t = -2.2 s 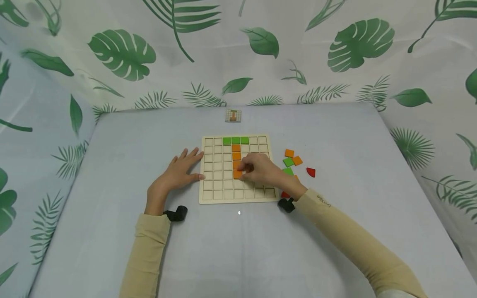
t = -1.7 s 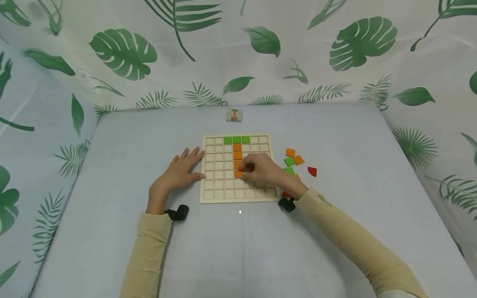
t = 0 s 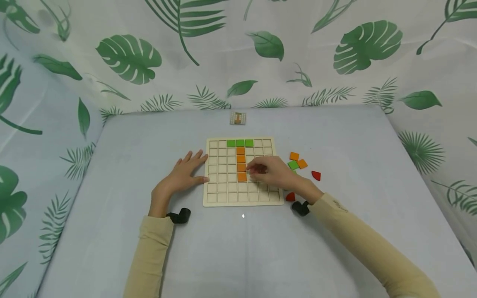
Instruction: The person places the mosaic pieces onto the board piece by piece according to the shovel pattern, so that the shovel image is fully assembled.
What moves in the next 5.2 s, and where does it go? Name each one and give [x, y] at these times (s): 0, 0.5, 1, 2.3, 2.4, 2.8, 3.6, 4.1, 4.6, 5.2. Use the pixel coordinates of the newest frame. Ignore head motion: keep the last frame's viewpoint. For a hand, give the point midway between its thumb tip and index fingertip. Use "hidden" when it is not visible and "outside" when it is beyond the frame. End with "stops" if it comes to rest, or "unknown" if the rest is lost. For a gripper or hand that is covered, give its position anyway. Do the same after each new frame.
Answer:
orange square tile: [294, 156] [294, 156] hidden [294, 155] [294, 155] [293, 156] [291, 157] [286, 159] [279, 162] [269, 167]
right hand: [257, 174] [269, 172] [280, 167] [301, 155] [302, 155] [300, 156] [297, 155] [295, 158] [289, 162] [279, 166]

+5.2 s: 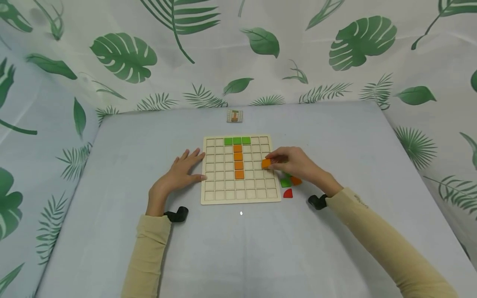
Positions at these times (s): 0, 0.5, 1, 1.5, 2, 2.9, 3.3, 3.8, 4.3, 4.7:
orange square tile: [266, 164] [258, 168] [254, 170] [250, 173] stops
right hand: [276, 163] [268, 168] [263, 171] [259, 173] [257, 174] [261, 174] [273, 171] [286, 167] [299, 163] [304, 161]

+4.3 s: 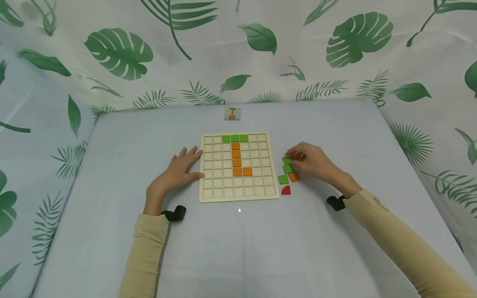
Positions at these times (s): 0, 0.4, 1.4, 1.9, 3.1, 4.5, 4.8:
orange square tile: hidden [297, 158] [296, 160] [294, 157] [275, 160] [250, 167] [246, 169]
right hand: [297, 159] [302, 157] [302, 161] [301, 154] [284, 160] [260, 168] [255, 169]

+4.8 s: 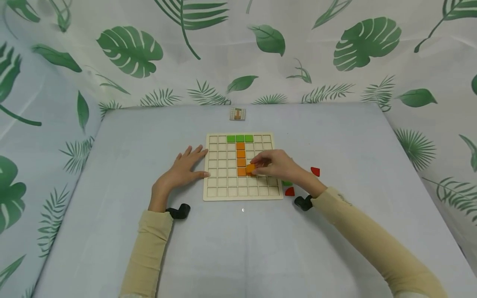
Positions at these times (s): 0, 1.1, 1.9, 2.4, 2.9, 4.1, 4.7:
orange square tile: [250, 169] [232, 171] stops
right hand: [260, 169] [241, 172] [244, 172] [255, 171] [273, 173] [305, 179] [305, 181]

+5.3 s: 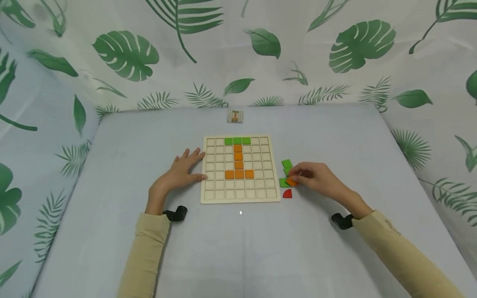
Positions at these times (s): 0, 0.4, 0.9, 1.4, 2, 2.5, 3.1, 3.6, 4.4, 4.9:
orange square tile: [291, 181] [282, 179] [271, 178] [259, 179] [244, 181] [239, 183] stops
right hand: [299, 177] [291, 179] [281, 179] [269, 179] [253, 181] [248, 183] [249, 185] [251, 183] [273, 175] [284, 169]

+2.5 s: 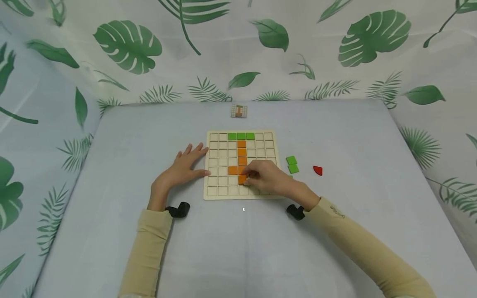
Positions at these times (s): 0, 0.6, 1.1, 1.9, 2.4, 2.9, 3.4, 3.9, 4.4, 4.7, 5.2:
right hand: [252, 180] [253, 182] [255, 179] [277, 171] [289, 166] [294, 162] [298, 162] [299, 162] [299, 162] [299, 160] [293, 163]

